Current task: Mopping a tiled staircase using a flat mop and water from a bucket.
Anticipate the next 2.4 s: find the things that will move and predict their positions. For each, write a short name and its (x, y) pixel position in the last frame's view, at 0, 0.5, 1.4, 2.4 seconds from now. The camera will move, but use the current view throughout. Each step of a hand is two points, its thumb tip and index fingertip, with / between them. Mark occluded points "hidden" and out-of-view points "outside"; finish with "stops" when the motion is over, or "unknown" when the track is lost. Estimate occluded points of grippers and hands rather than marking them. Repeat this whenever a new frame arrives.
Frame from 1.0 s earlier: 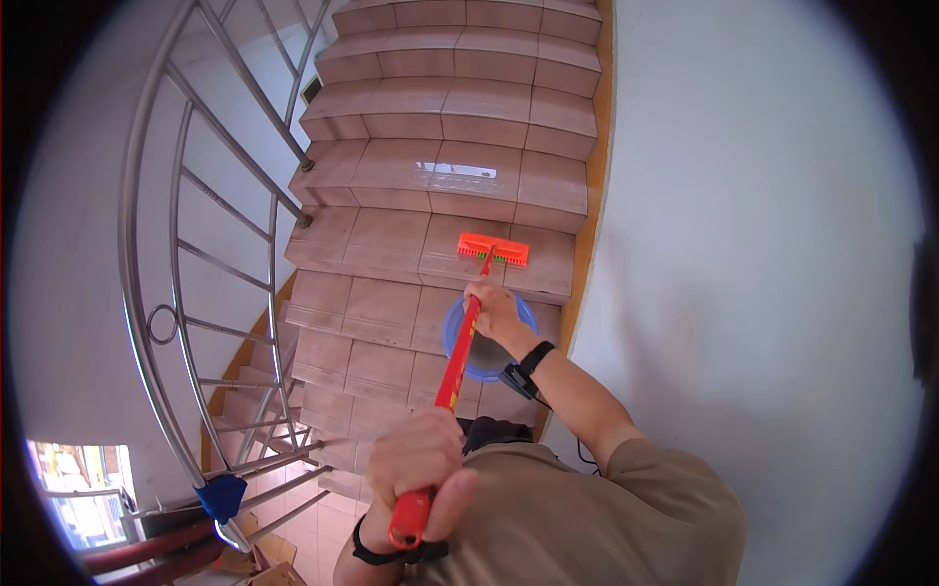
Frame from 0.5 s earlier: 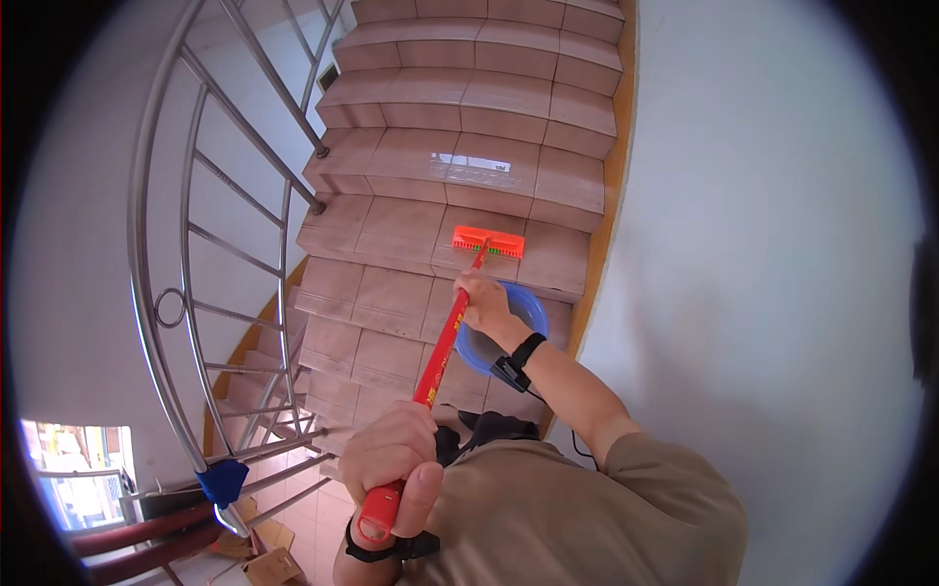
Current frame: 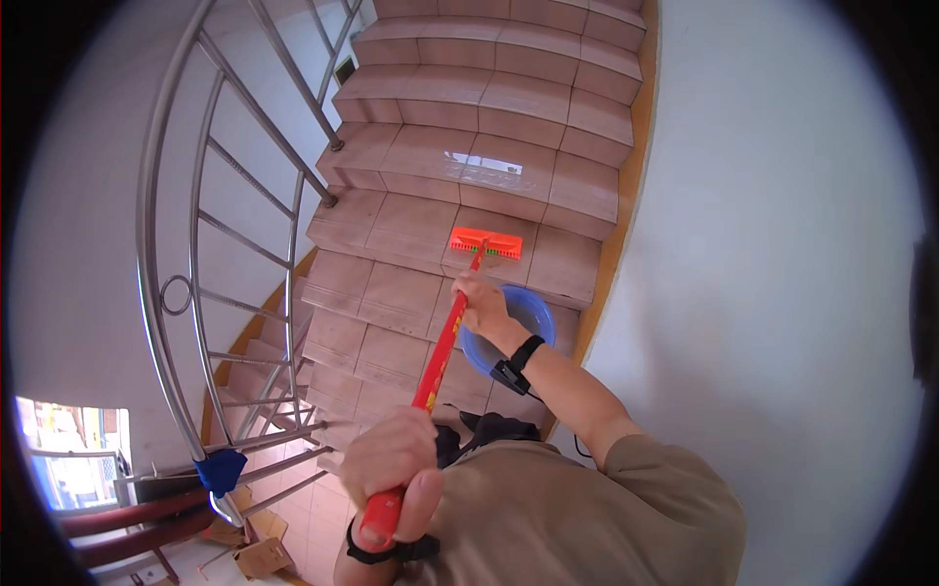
red-handled mop with orange head: (455, 318) (441, 318) (395, 311) (359, 327)
left hand: (445, 482)/(425, 486) (427, 493)/(409, 497) (362, 467)/(340, 470) (320, 474)/(289, 464)
right hand: (455, 305)/(457, 299) (441, 312)/(444, 303) (414, 300)/(415, 293) (400, 292)/(402, 289)

